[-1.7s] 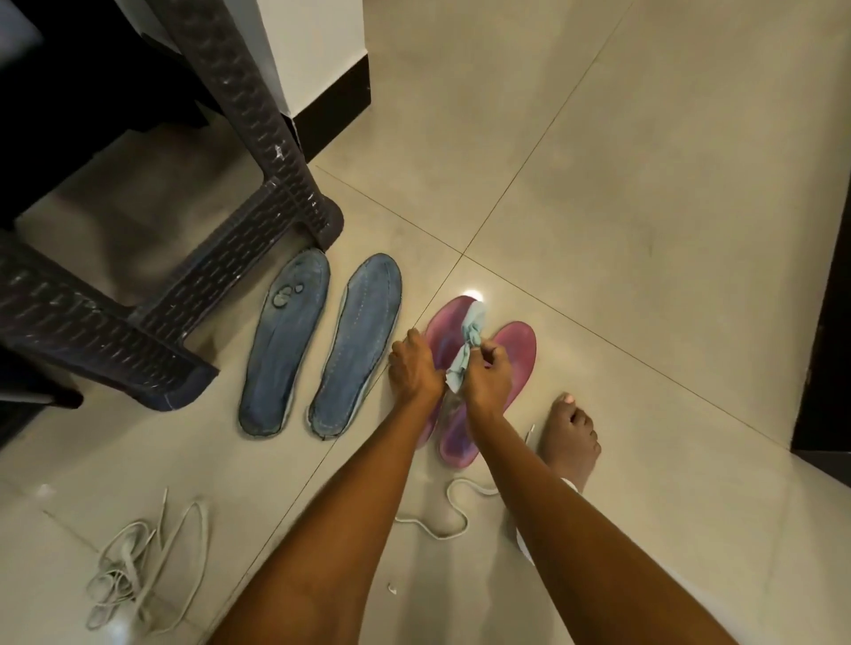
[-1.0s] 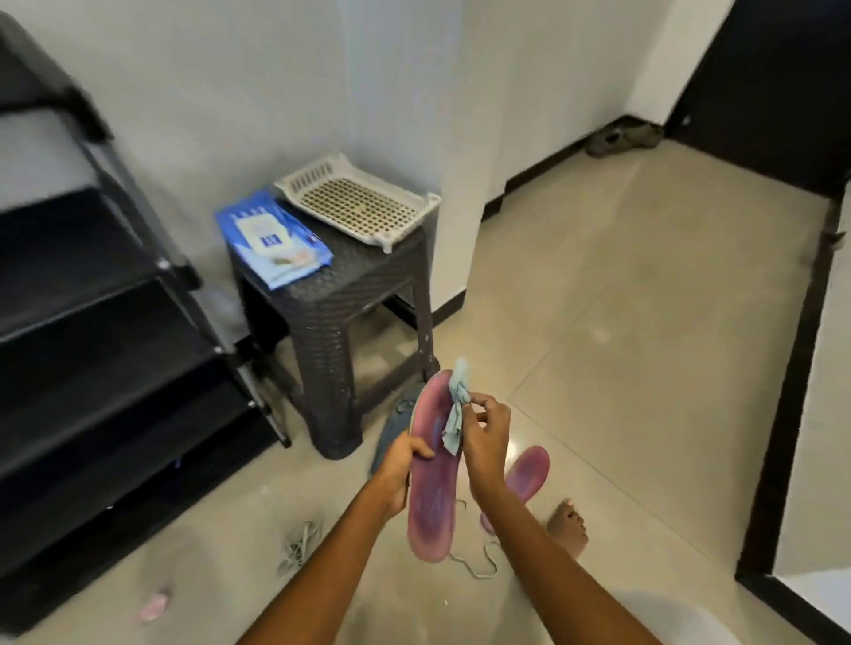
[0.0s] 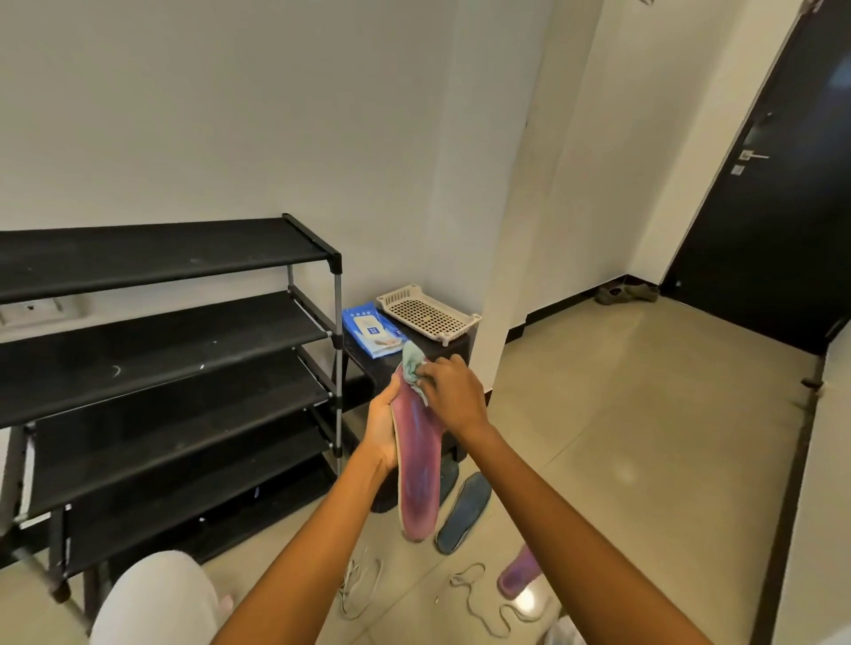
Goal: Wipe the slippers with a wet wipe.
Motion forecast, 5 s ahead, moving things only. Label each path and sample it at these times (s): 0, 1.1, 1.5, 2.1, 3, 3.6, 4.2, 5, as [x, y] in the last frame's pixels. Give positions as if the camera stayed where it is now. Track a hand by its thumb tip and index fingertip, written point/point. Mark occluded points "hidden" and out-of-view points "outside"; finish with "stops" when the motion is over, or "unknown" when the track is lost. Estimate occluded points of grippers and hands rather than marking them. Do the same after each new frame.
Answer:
pink insole: [419, 452] [398, 444] [394, 441] [390, 421] [401, 432] [395, 425] [401, 395] [367, 386]
light blue wet wipe: [414, 368] [392, 406] [395, 393] [393, 400] [414, 376] [400, 410] [415, 380] [376, 418]
left hand: [400, 374]/[428, 374] [388, 378]/[416, 381] [378, 369]/[413, 380] [359, 362]/[402, 366] [381, 380]/[414, 382] [373, 370]/[416, 381] [399, 377]/[434, 380] [373, 372]/[405, 374]
right hand: [419, 372]/[416, 364] [406, 405]/[400, 400] [397, 403]/[389, 396] [407, 400]/[396, 396] [417, 388]/[414, 373] [412, 412]/[410, 406] [414, 384]/[412, 386] [378, 428]/[374, 430]

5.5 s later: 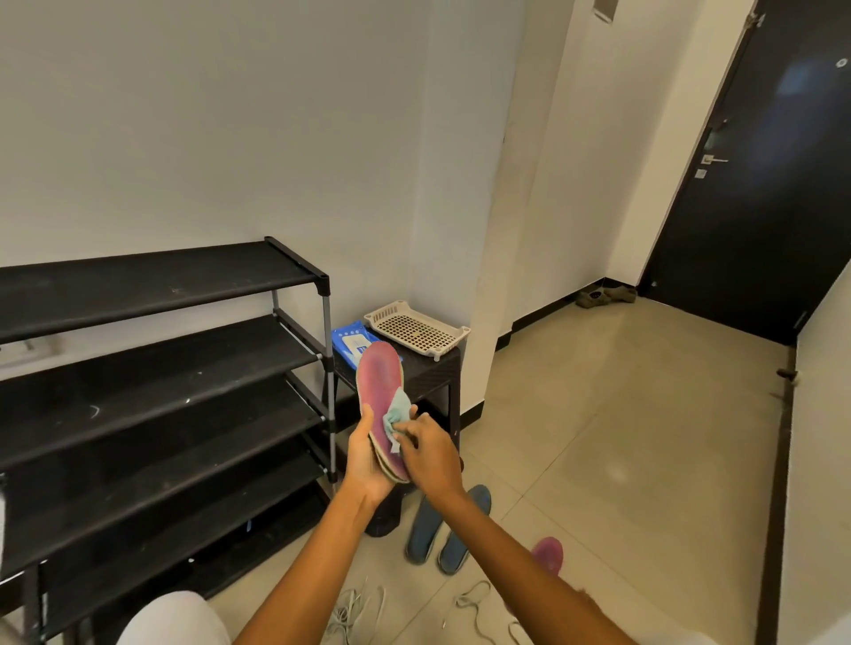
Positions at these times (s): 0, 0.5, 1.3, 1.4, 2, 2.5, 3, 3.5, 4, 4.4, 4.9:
pink insole: [382, 410] [383, 410] [375, 417] [388, 418] [397, 433] [388, 422] [410, 417] [410, 423] [413, 418] [406, 428] [385, 410]
light blue wet wipe: [396, 418] [403, 417] [397, 425] [409, 418] [401, 445] [393, 431] [415, 413] [416, 405] [414, 398] [428, 394] [408, 399]
left hand: [374, 405]/[414, 409] [389, 400]/[416, 400] [379, 409]/[404, 409] [382, 415]/[411, 413] [387, 427]/[420, 432] [377, 413]/[413, 413] [401, 413]/[432, 408] [398, 407]/[429, 403] [404, 405]/[431, 399] [396, 412]/[423, 411] [374, 400]/[404, 395]
right hand: [397, 431]/[394, 423] [403, 424]/[397, 419] [401, 436]/[396, 430] [412, 425]/[408, 417] [399, 456]/[397, 454] [391, 439]/[387, 442] [417, 426]/[413, 424] [420, 410]/[415, 410] [413, 404]/[410, 401] [432, 404]/[427, 398] [408, 413]/[403, 405]

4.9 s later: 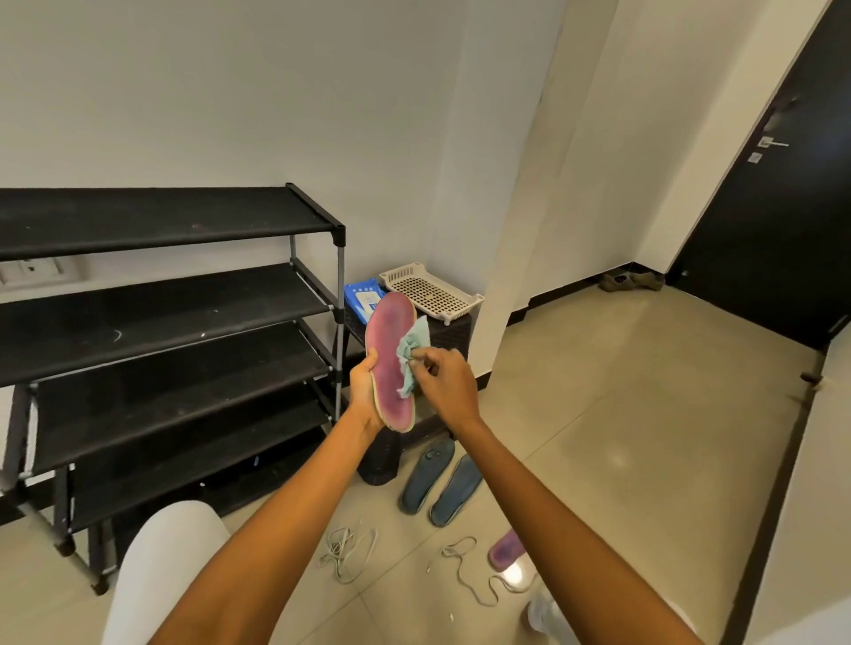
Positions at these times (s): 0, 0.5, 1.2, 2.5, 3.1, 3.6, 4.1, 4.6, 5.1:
pink insole: [390, 362] [406, 375] [405, 387] [397, 401] [408, 385] [402, 394] [403, 382] [411, 366] [403, 369]
light blue wet wipe: [412, 352] [428, 342] [404, 375] [404, 367] [402, 398] [400, 396] [407, 394] [419, 366] [416, 376]
left hand: [380, 350]/[410, 349] [403, 361]/[422, 359] [395, 354]/[425, 363] [398, 355]/[423, 363] [391, 349]/[439, 361] [399, 350]/[429, 366] [389, 344]/[422, 350] [413, 354]/[445, 368] [394, 350]/[442, 364]
right hand: [410, 365]/[407, 358] [431, 356]/[423, 353] [404, 378]/[402, 380] [411, 364]/[402, 354] [414, 399]/[397, 394] [404, 409]/[393, 403] [409, 407]/[400, 394] [429, 381]/[417, 364] [426, 390]/[421, 372]

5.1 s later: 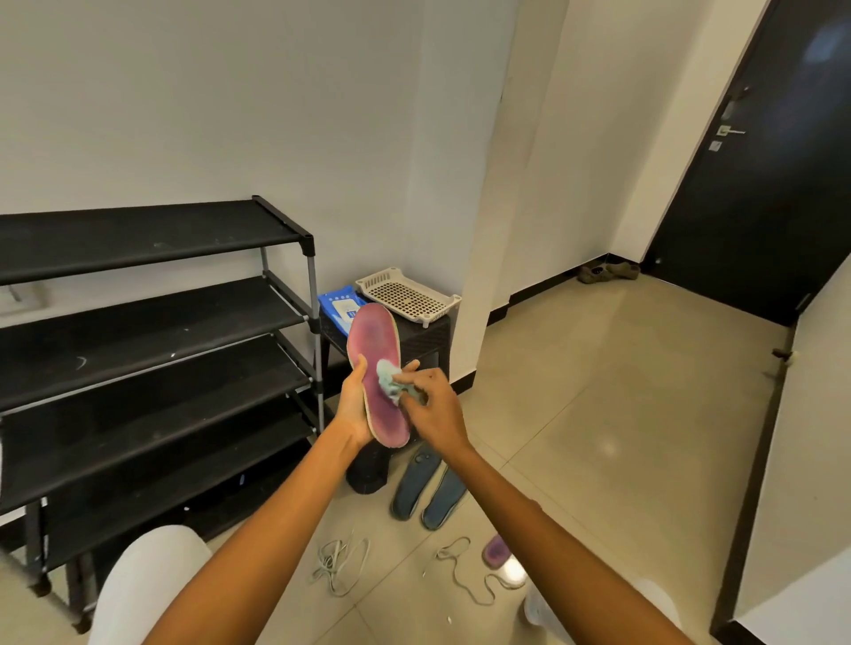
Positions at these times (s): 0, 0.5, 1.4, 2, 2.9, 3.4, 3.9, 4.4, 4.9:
pink insole: [376, 375] [371, 373] [401, 374] [415, 384] [489, 470] [482, 516] stops
pink insole: [497, 549] [497, 549] [497, 549] [497, 549] [497, 549] [497, 549] [520, 534] [517, 529] [460, 462]
light blue wet wipe: [390, 380] [375, 403] [398, 383] [421, 374] [495, 475] [490, 514] [551, 503] [539, 487] [471, 403]
left hand: [367, 356]/[416, 367] [363, 364]/[403, 378] [394, 380]/[417, 380] [409, 385]/[428, 383] [483, 468]/[491, 472] [471, 510]/[477, 506] [527, 525]/[514, 510] [529, 505]/[525, 500] [477, 437]/[481, 433]
right hand: [401, 394]/[395, 377] [383, 414]/[372, 406] [407, 387]/[399, 379] [430, 383]/[421, 375] [494, 479]/[490, 474] [493, 519]/[490, 519] [556, 507]/[555, 507] [543, 492]/[540, 488] [481, 409]/[474, 406]

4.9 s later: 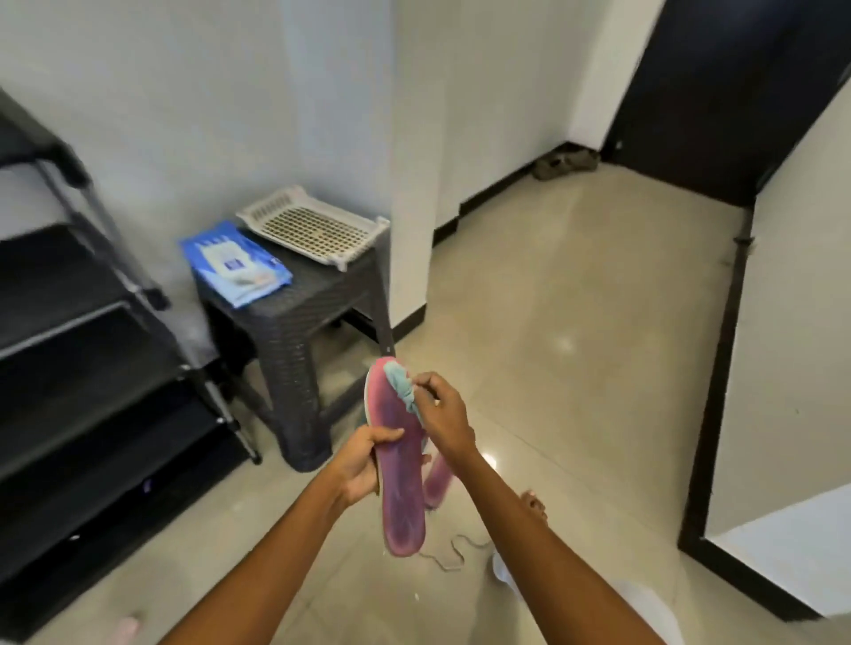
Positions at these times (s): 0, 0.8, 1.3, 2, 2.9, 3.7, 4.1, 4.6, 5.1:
pink insole: [398, 456] [320, 478] [330, 475] [310, 457] [302, 437] [306, 446] [297, 455] [285, 396] [259, 392]
light blue wet wipe: [400, 386] [267, 354] [225, 374] [166, 466] [249, 430] [198, 450] [157, 496] [209, 406] [187, 475]
left hand: [411, 439]/[419, 423] [199, 435]/[274, 423] [174, 404]/[271, 385] [134, 388]/[242, 386] [115, 383]/[228, 372] [128, 404]/[255, 399] [104, 417]/[245, 401] [172, 389]/[264, 386] [112, 392]/[239, 387]
right hand: [416, 392]/[405, 389] [288, 368]/[267, 338] [227, 381]/[220, 358] [160, 479]/[172, 464] [242, 418]/[249, 414] [195, 456]/[203, 440] [174, 499]/[185, 490] [206, 400]/[228, 402] [178, 483]/[214, 468]

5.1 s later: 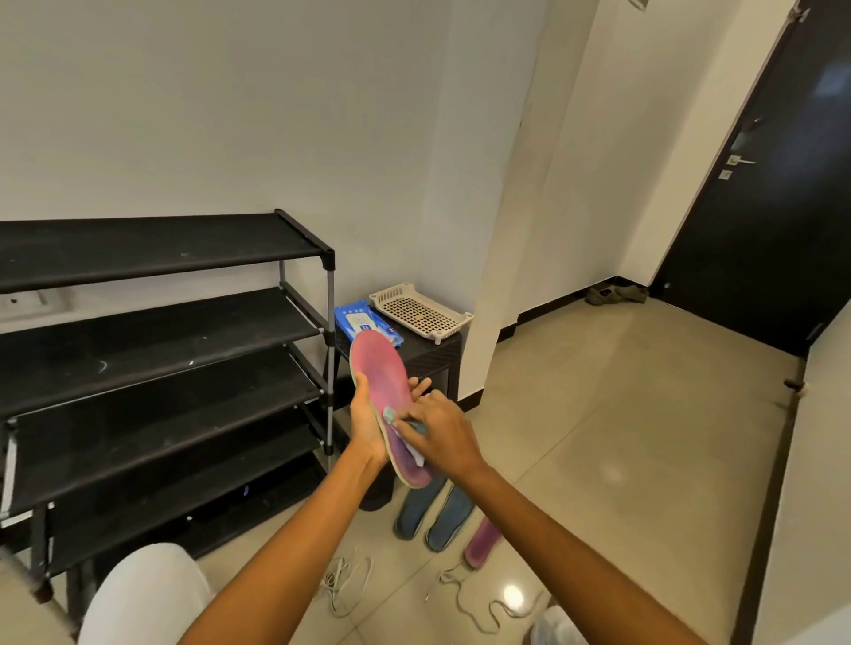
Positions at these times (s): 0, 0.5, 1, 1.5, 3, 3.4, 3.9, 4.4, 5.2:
pink insole: [391, 407] [410, 414] [403, 400] [398, 376] [424, 396] [407, 405] [410, 390] [409, 392] [393, 398]
light blue wet wipe: [392, 418] [408, 385] [397, 378] [409, 382] [439, 379] [405, 445] [410, 436] [416, 410] [411, 420]
left hand: [362, 370]/[415, 383] [388, 376]/[425, 382] [393, 349]/[420, 369] [390, 360]/[428, 379] [418, 379]/[449, 380] [401, 383]/[434, 399] [407, 372]/[437, 388] [409, 378]/[431, 387] [385, 381]/[425, 390]
right hand: [393, 417]/[400, 421] [409, 380]/[417, 388] [396, 379]/[399, 378] [415, 380]/[418, 381] [442, 369]/[448, 354] [410, 440]/[417, 446] [417, 435]/[420, 437] [421, 409]/[425, 407] [422, 420]/[426, 405]

